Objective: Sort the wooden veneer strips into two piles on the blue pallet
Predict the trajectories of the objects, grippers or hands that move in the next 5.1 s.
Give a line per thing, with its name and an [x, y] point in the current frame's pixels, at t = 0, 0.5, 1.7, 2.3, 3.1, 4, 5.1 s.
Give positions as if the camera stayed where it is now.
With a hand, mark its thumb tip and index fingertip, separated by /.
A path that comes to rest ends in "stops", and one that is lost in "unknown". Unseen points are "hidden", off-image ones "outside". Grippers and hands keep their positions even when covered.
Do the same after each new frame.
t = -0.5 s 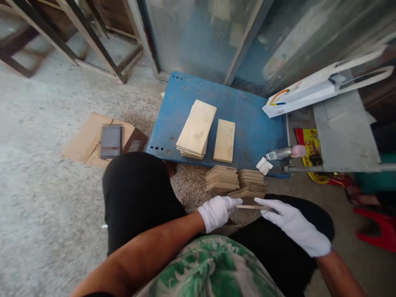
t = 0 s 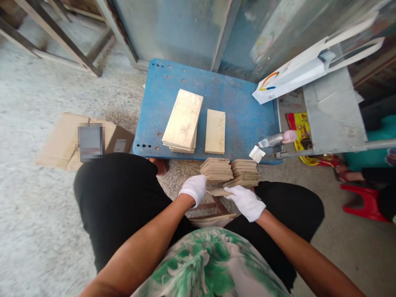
wooden veneer strip: [218, 192] [211, 185] hidden hidden hidden hidden hidden
wooden veneer strip: [215, 131] [215, 131] [215, 131] [214, 128] [219, 127] [218, 178] [226, 192]
left hand: [204, 187]/[205, 184] [204, 187]/[202, 185] [209, 188]/[208, 184] [213, 187]/[209, 181] [213, 168]/[211, 164] [217, 162]/[217, 160] unknown
right hand: [229, 197]/[225, 191] [219, 188]/[219, 184] [209, 143]/[230, 137] [202, 141]/[224, 134] [216, 135]/[216, 139] [220, 191]/[235, 173] [233, 196]/[231, 193]

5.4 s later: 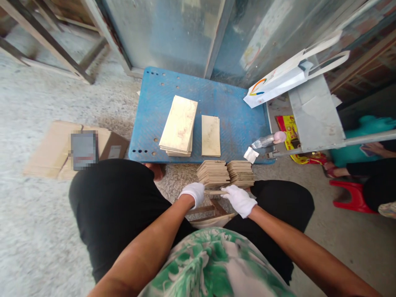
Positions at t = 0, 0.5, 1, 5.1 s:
left hand: [202, 197]/[201, 195] [203, 195]/[201, 192] [203, 195]/[202, 192] [245, 189]/[242, 181]
right hand: [222, 195]/[220, 191] [222, 190]/[220, 187] [220, 189]/[219, 187] [246, 213]/[237, 199]

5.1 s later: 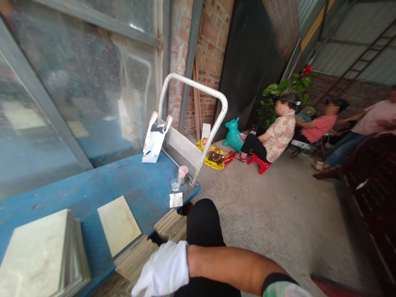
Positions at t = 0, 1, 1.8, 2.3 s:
left hand: [153, 264]/[154, 254] outside [124, 295]/[124, 285] [116, 250]/[118, 246]
right hand: outside/[133, 296] [155, 291]/[160, 284] [143, 248]/[148, 247] [142, 226]/[141, 229]

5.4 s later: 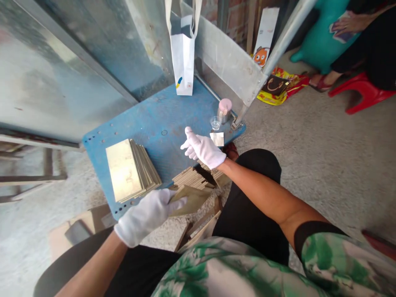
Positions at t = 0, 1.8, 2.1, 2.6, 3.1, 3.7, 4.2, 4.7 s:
left hand: [188, 201]/[177, 207] [203, 190]/[203, 192] [199, 186]/[199, 190] [195, 208]/[195, 211] [185, 221]/[187, 219] [170, 215]/[173, 213] [171, 219]/[174, 216] unknown
right hand: [185, 130]/[182, 150] [176, 138]/[177, 157] [176, 136]/[179, 154] [183, 136]/[185, 151] [177, 169]/[179, 184] [185, 191]/[188, 207] [181, 195]/[186, 208] [177, 196]/[181, 208]

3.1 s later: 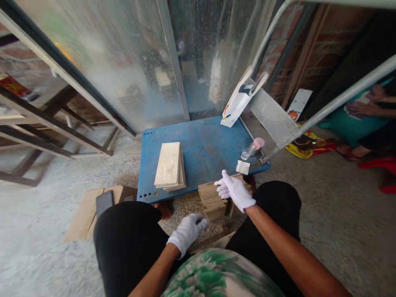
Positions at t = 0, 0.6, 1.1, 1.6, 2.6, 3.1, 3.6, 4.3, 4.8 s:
wooden veneer strip: [168, 163] [168, 163] [168, 163] [168, 163] [173, 163] [175, 162] [182, 162] [189, 185] [200, 185]
left hand: [207, 221]/[206, 222] [194, 212]/[194, 213] [193, 216]/[194, 216] unknown
right hand: [224, 170]/[217, 184] [214, 195]/[212, 210] [210, 197]/[211, 210] [204, 198]/[205, 210] [199, 198]/[200, 208] unknown

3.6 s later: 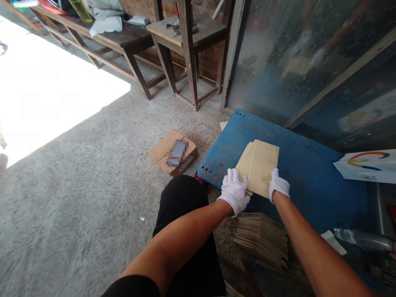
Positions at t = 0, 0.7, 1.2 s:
wooden veneer strip: [262, 168] [267, 209] [284, 226]
left hand: [251, 200]/[246, 178] [281, 196]/[274, 192] [280, 241]/[274, 228]
right hand: [275, 169]/[272, 180] [284, 214]/[273, 221] [307, 242]/[306, 231]

